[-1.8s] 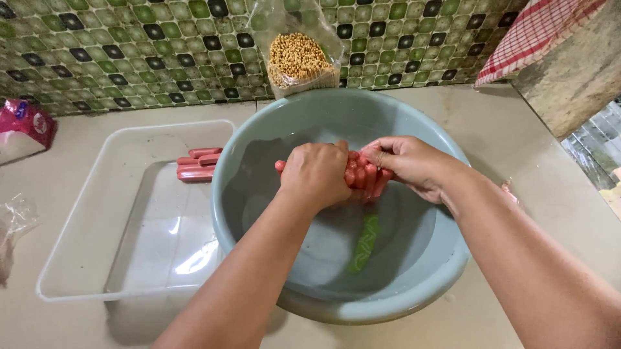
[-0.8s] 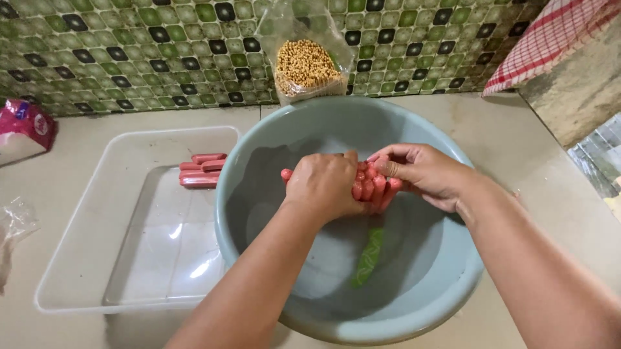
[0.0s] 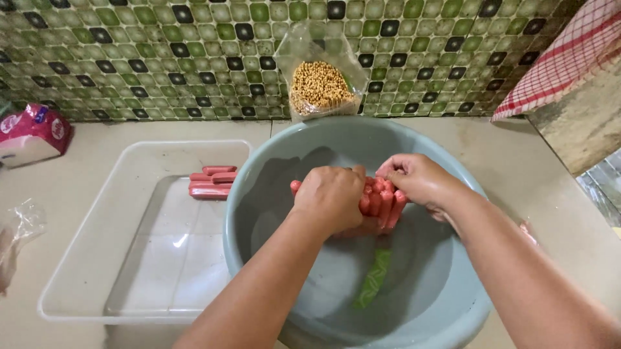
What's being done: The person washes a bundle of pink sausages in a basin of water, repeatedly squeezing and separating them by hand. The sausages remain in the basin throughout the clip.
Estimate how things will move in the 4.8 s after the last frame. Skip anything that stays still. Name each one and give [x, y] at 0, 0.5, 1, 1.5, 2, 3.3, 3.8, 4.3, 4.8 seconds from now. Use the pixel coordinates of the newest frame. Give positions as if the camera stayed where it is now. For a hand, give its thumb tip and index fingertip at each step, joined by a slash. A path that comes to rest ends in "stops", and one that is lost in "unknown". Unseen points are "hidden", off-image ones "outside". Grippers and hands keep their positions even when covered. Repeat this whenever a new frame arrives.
bundle of pink sausages: [367, 202] [363, 209] [371, 215] stops
left hand: [368, 221]/[351, 191] [376, 234]/[355, 195] [373, 247]/[358, 201] [375, 242]/[359, 202] [378, 241]/[359, 202] [370, 243]/[358, 201] [373, 250]/[361, 204] [371, 245]/[358, 200] [366, 237]/[357, 204]
right hand: [381, 173]/[375, 181] [376, 186]/[372, 202] [387, 209]/[387, 213] [398, 204]/[397, 214] [398, 205]/[398, 208] [393, 205]/[379, 217] [400, 220]/[394, 227] [404, 210]/[406, 225] [399, 210]/[394, 220]

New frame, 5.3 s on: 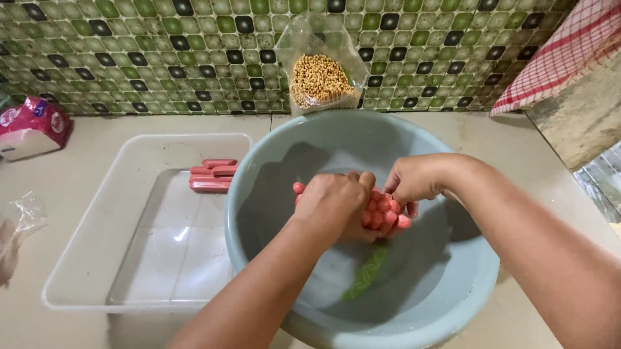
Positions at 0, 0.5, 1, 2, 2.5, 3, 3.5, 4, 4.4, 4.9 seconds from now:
bundle of pink sausages: [372, 213] [372, 214] [371, 212] [371, 212] [364, 216] [367, 219] [370, 222] [366, 221] [358, 215] [358, 215]
left hand: [372, 246]/[359, 195] [375, 240]/[361, 197] [376, 242]/[359, 195] [390, 210]/[354, 185] [379, 210]/[347, 187] [388, 222]/[355, 190] [392, 219]/[357, 191] [386, 219]/[352, 191] [376, 207]/[341, 180] [379, 210]/[343, 186]
right hand: [397, 206]/[389, 216] [404, 201]/[397, 218] [390, 209]/[391, 222] [391, 154]/[382, 181] [375, 146]/[365, 175] [381, 182]/[380, 198] [400, 171]/[394, 183] [401, 172]/[403, 181] [377, 175]/[366, 179] [389, 193]/[385, 191]

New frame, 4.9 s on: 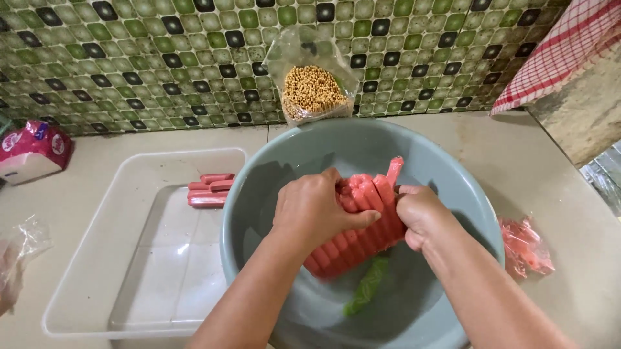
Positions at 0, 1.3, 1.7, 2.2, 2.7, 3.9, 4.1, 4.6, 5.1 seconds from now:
bundle of pink sausages: [356, 225] [337, 236] [341, 232] [343, 234] [334, 238] [344, 232] [340, 228] [345, 205] [353, 213]
single pink sausage: hidden hidden [377, 170] [366, 176] stops
left hand: [374, 222]/[338, 197] [359, 210]/[326, 198] [369, 206]/[333, 198] [361, 203]/[331, 199] [365, 218]/[328, 210] [374, 223]/[331, 198] [369, 218]/[326, 195] [365, 219]/[339, 178] [365, 257]/[373, 220]
right hand: [388, 199]/[384, 198] [349, 192]/[350, 173] [374, 163]/[370, 172] [358, 160]/[357, 171] [358, 189]/[358, 186] [373, 179]/[371, 194] [367, 176]/[365, 187] [407, 164]/[386, 217] [387, 202]/[389, 210]

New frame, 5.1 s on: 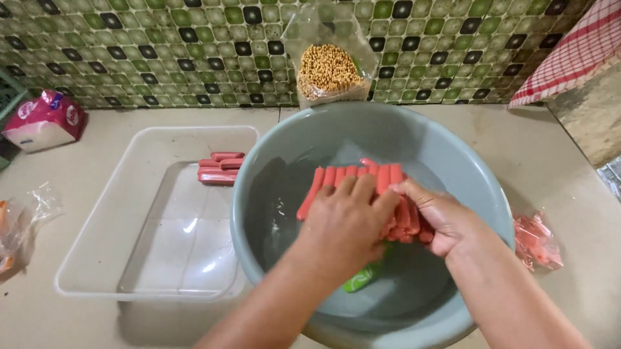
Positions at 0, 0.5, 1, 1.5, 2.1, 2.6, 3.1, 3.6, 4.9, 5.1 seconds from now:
bundle of pink sausages: [364, 199] [350, 217] [357, 218] [360, 218] [353, 225] [354, 224] [350, 213] [350, 215] [345, 208] [346, 210]
left hand: [374, 242]/[385, 204] [366, 136]/[354, 184] [371, 158]/[362, 180] [384, 161]/[367, 189] [356, 156]/[349, 186] [362, 160]/[349, 182] [362, 146]/[347, 170] [367, 150]/[351, 177] [375, 161]/[348, 174] [380, 165]/[350, 176]
right hand: [398, 191]/[399, 199] [359, 210]/[378, 165] [394, 156]/[390, 170] [400, 164]/[395, 178] [384, 167]/[368, 177] [387, 169]/[380, 180] [387, 157]/[373, 168] [388, 170]/[373, 190] [374, 209]/[373, 165] [377, 204]/[382, 174]

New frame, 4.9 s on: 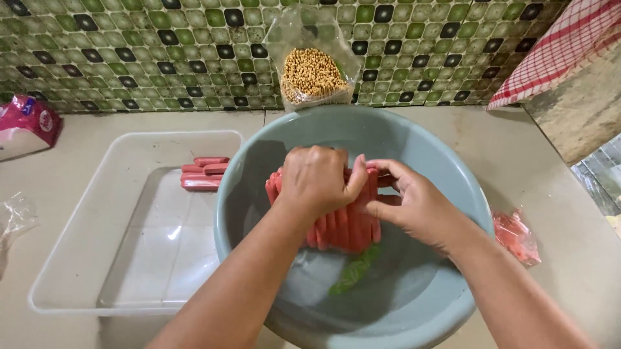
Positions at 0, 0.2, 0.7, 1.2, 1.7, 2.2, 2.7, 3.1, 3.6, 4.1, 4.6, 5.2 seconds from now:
bundle of pink sausages: [332, 211] [333, 213] [333, 220] [334, 217] [320, 212] [310, 205] [323, 206] [333, 208] stops
left hand: [361, 165]/[334, 177] [366, 168]/[336, 179] [351, 249]/[346, 188] [358, 246]/[344, 182] [345, 230]/[327, 179] [333, 222]/[311, 174] [350, 225]/[325, 177] [337, 207]/[338, 186] [333, 206]/[340, 188] [334, 208]/[339, 191] [364, 241]/[347, 194] [367, 243]/[349, 196]
right hand: [361, 212]/[359, 168] [363, 206]/[368, 176] [352, 212]/[372, 188] [348, 208]/[367, 185] [320, 197]/[344, 173] [298, 190]/[326, 164] [350, 160]/[342, 168] [365, 177]/[356, 190] [375, 180]/[367, 190] [377, 180]/[366, 187] [373, 203]/[369, 226] [382, 201]/[392, 213]

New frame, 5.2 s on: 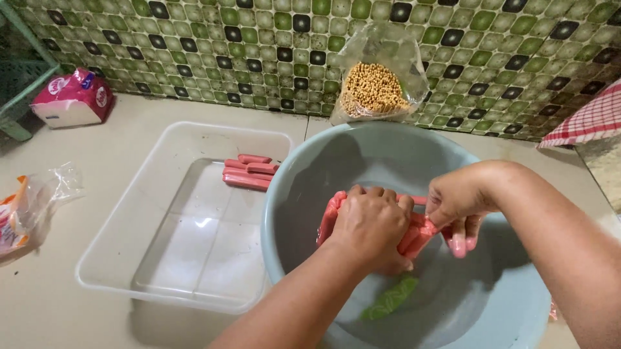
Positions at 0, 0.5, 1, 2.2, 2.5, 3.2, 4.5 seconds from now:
left hand: [411, 268]/[397, 216] [409, 266]/[400, 209] [409, 262]/[401, 209] [403, 275]/[406, 219] [404, 277]/[405, 221] [401, 278]/[409, 221] [380, 247]/[358, 189]
right hand: [432, 227]/[441, 242] [428, 233]/[441, 237] [435, 234]/[442, 240] [428, 256]/[423, 260] [432, 252]/[427, 260] [433, 250]/[434, 250] [437, 247]/[414, 203]

